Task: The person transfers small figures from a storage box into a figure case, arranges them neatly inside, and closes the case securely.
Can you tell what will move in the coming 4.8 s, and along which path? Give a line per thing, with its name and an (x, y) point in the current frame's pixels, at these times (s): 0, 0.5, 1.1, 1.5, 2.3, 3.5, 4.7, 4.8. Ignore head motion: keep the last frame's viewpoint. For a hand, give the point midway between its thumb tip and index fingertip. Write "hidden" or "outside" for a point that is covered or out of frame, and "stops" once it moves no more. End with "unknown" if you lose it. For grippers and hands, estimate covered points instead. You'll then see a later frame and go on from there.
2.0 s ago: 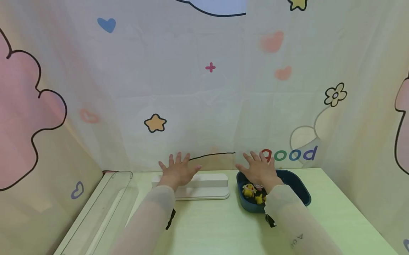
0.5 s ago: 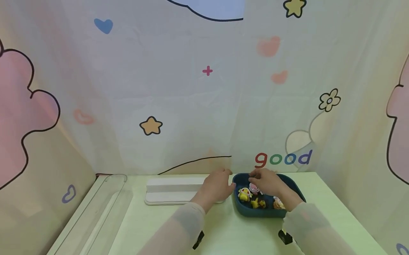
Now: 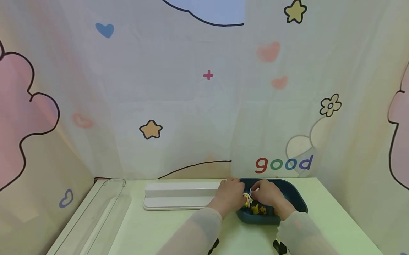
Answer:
yellow figure with white hood: (247, 200) (248, 199) (250, 199) (252, 200) (247, 186) (233, 181) (193, 189) (189, 190)
left hand: (244, 190) (244, 198) (244, 199) (246, 198) (245, 183) (233, 177) (195, 190) (191, 191)
right hand: (251, 188) (248, 191) (248, 191) (248, 189) (249, 178) (238, 174) (199, 183) (196, 184)

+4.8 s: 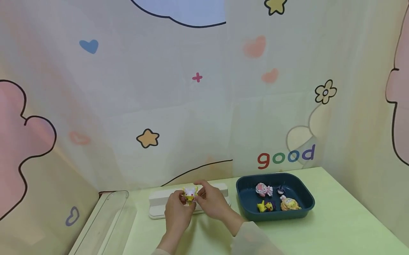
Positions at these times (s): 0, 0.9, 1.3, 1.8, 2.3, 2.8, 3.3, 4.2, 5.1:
yellow figure with white hood: (190, 193) (161, 201) (157, 201) stops
left hand: (193, 194) (166, 200) (162, 199) (160, 198) (160, 200) (161, 200) (161, 199) (165, 191) (207, 180)
right hand: (197, 187) (175, 198) (172, 199) (170, 198) (170, 199) (171, 199) (171, 200) (181, 192) (210, 181)

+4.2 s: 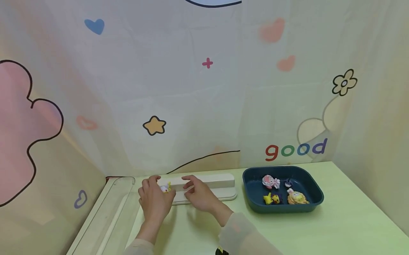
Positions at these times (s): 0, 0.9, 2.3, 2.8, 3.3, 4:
yellow figure with purple hood: (272, 199) (272, 199) (276, 199) (275, 197) (274, 195) (273, 188)
left hand: (171, 180) (213, 172) (267, 188) (270, 193) (269, 194) (269, 188)
right hand: (187, 182) (217, 173) (273, 186) (277, 190) (277, 190) (275, 180)

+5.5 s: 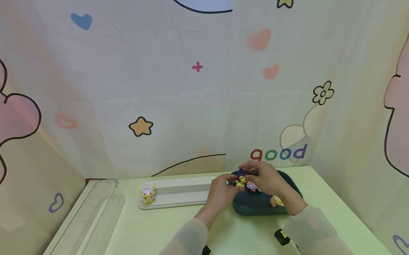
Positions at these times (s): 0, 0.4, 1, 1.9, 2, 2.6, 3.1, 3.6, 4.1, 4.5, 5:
yellow figure with purple hood: (241, 180) (229, 180) (215, 182) (184, 190) (181, 191) (169, 192) stops
left hand: (241, 179) (231, 180) (216, 183) (186, 192) (182, 193) (172, 195) (168, 196) (169, 196) (169, 195) (175, 193) (187, 187)
right hand: (241, 170) (230, 170) (214, 174) (185, 183) (182, 183) (171, 184) (166, 186) (167, 184) (169, 183) (175, 181) (188, 177)

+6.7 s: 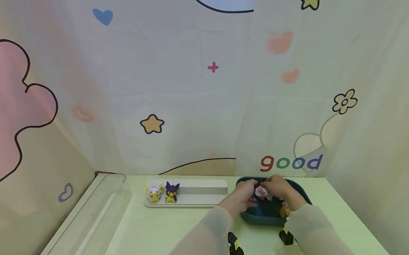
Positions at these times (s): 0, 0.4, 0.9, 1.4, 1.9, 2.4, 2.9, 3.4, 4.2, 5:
pink and white figure: (263, 193) (261, 192) (263, 191) (264, 187) (263, 186) (258, 183) (248, 182) (237, 183) (221, 188) (195, 192)
left hand: (254, 179) (260, 183) (262, 181) (259, 179) (258, 179) (253, 177) (245, 172) (237, 174) (222, 181) (195, 186)
right hand: (260, 182) (260, 186) (262, 182) (263, 178) (261, 176) (255, 173) (246, 173) (238, 175) (224, 181) (201, 187)

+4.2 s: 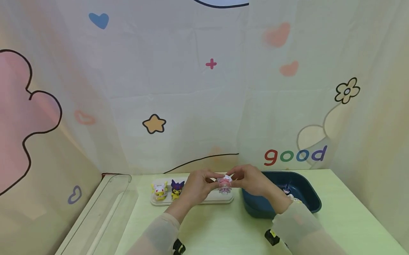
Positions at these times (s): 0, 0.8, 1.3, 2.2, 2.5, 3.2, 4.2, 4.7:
pink and white figure: (225, 184) (200, 189) (194, 190) stops
left hand: (226, 178) (200, 183) (194, 184) (194, 184) (199, 181) (219, 179) (267, 190) (280, 192)
right hand: (228, 177) (206, 184) (200, 184) (200, 185) (204, 183) (224, 179) (280, 184) (290, 194)

